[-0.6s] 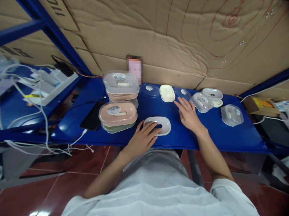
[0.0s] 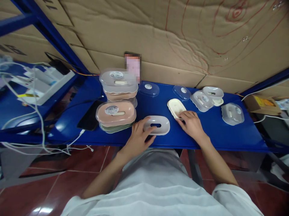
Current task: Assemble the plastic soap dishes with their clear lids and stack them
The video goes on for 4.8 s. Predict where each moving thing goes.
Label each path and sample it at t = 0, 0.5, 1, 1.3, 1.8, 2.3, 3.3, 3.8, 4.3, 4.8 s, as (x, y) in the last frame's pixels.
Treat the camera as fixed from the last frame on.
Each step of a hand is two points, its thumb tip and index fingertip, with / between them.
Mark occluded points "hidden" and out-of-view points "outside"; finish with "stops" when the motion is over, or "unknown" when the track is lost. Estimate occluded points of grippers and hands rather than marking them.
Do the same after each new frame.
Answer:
grey slotted soap tray: (157, 125) (161, 121) (166, 123) (162, 123) (161, 121) (160, 119) (159, 119) (159, 119) (172, 96) (181, 90)
cream soap dish base: (177, 109) (172, 129) (167, 129) (164, 132) (162, 129) hidden hidden hidden hidden hidden
clear lid with sticker: (182, 92) (182, 92) (182, 92) (182, 92) (176, 102) (160, 117) (159, 117) (159, 117) (172, 94) (181, 88)
clear lid with sticker: (149, 89) (149, 89) (149, 89) (149, 89) (149, 89) (149, 89) (149, 89) (149, 89) (149, 89) (156, 113)
left hand: (153, 135)/(157, 129) (155, 131)/(158, 127) (160, 133)/(164, 130) (158, 133)/(160, 131) (155, 130)/(155, 115) (154, 127)/(151, 112) (153, 127)/(152, 113) (153, 126)/(152, 113) (153, 128)/(153, 113) (154, 127)/(157, 115)
right hand: (177, 120)/(176, 117) (175, 136)/(176, 125) (173, 136)/(170, 130) (179, 109)/(181, 99) (176, 110)/(176, 101) (165, 128)/(159, 117) (163, 129)/(159, 118) (163, 129)/(158, 118) (168, 105)/(169, 92) (180, 103)/(173, 98)

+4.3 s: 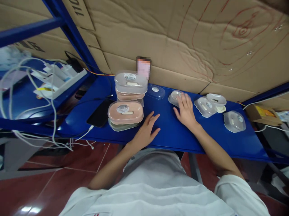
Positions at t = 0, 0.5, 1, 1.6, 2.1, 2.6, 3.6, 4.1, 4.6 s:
grey slotted soap tray: (177, 100) (186, 95) stops
clear lid with sticker: (177, 97) (186, 93) stops
clear lid with sticker: (155, 92) (161, 114) (162, 121) (163, 121) (163, 122) (159, 119) (168, 133) (168, 128) (168, 130)
grey slotted soap tray: (216, 100) (216, 100) (216, 99) (208, 105) (204, 104) (188, 111) (164, 110) (152, 109) (153, 106)
cream soap dish base: (220, 109) (220, 109) hidden hidden hidden (195, 121) (188, 112) (182, 119) (184, 118)
left hand: (158, 128)/(159, 114) (159, 128)/(163, 117) (160, 128)/(161, 120) (159, 129)/(162, 121) (160, 129)/(162, 122) (157, 127)/(158, 120) (164, 141)/(168, 134) (164, 136)/(167, 128) (158, 119)/(161, 111)
right hand: (174, 108)/(175, 95) (185, 106)/(179, 101) (213, 107)/(215, 101) (207, 113)/(208, 109) (204, 111)/(204, 106) (191, 124)/(189, 117) (168, 119)/(164, 114) (183, 130)/(181, 121) (186, 129)/(182, 122)

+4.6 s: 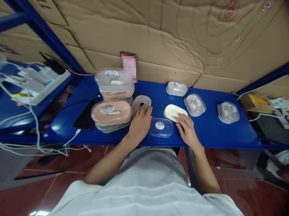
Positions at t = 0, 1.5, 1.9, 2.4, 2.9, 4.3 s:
clear lid with sticker: (160, 127) (160, 127) (161, 126) (167, 109) (167, 109) (169, 95)
grey slotted soap tray: (141, 104) (165, 105) (160, 101) (167, 110) (167, 111) (175, 106)
cream soap dish base: (175, 113) (166, 112) (162, 109) hidden hidden hidden
left hand: (149, 117)/(151, 109) (158, 112)/(164, 112) (156, 108)/(160, 107) (164, 117)/(163, 99) (163, 116)/(165, 101) (175, 113)/(174, 107)
right hand: (179, 125)/(174, 118) (172, 115)/(168, 110) (166, 136)/(159, 124) (171, 118)/(167, 108) (169, 120)/(165, 110) (186, 107)/(188, 103)

